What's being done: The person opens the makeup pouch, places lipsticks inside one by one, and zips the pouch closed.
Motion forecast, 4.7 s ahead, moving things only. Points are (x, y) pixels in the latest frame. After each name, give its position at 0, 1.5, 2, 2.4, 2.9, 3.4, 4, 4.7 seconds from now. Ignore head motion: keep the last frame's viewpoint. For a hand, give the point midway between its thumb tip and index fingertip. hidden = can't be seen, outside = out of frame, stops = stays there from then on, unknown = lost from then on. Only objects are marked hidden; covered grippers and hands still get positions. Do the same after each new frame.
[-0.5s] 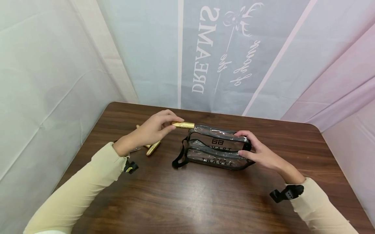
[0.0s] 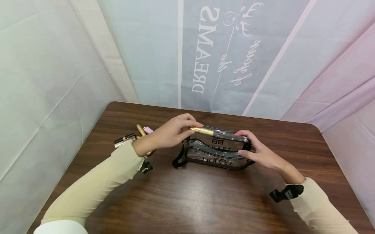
gold bullet-shaped lipstick: (202, 131) (217, 140) (222, 152) (226, 162) stops
left hand: (201, 130) (218, 138) (219, 140) (218, 140) (217, 143) (216, 142) (213, 135) (194, 134)

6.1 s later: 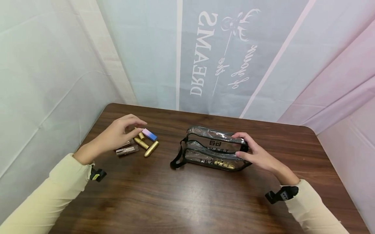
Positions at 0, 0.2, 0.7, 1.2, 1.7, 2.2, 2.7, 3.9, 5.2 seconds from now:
left hand: (145, 128) (140, 128) (131, 127) (119, 136) (119, 139) (121, 141) (117, 140) (123, 138) (121, 135)

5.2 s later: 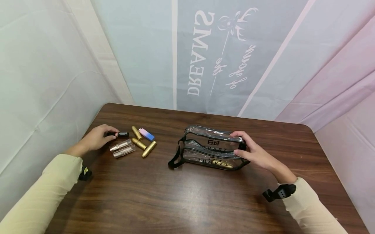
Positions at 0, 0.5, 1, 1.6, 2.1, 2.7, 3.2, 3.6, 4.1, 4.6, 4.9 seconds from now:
black lipstick with pink band: (117, 134) (116, 130) (121, 128) (131, 129) (142, 134) (154, 132) (167, 130) (179, 130) (193, 137) (204, 143) (212, 143)
left hand: (118, 135) (117, 131) (121, 130) (131, 130) (142, 135) (154, 133) (168, 132) (180, 133) (196, 138) (206, 144) (214, 144)

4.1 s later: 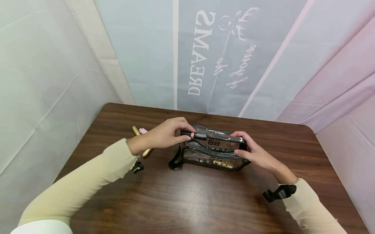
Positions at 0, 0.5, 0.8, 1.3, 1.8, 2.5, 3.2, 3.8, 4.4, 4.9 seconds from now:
black lipstick with pink band: (194, 135) (205, 140) (212, 140) (214, 141) (214, 141) (214, 141) hidden hidden (209, 163) (209, 163)
left hand: (196, 136) (207, 143) (214, 143) (218, 144) (218, 141) (218, 143) (218, 144) (218, 146) (218, 143) (211, 141)

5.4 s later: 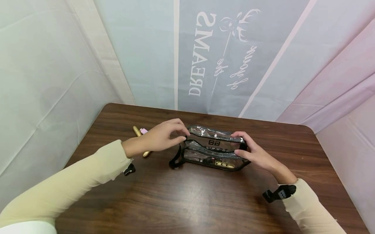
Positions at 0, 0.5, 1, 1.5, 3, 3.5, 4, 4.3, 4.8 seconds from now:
left hand: (190, 138) (173, 142) (153, 139) (134, 137) (118, 145) (123, 143) stops

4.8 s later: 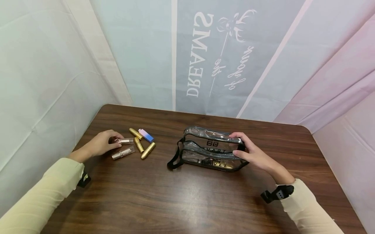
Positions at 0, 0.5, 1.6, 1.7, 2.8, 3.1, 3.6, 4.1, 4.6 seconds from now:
rose-gold lipstick with clear cap: (124, 141) (122, 140) (121, 131) (122, 130) (136, 129) (140, 129) (147, 131) (160, 134) (173, 134)
left hand: (123, 143) (120, 141) (119, 134) (121, 133) (135, 132) (139, 131) (147, 133) (161, 136) (175, 137)

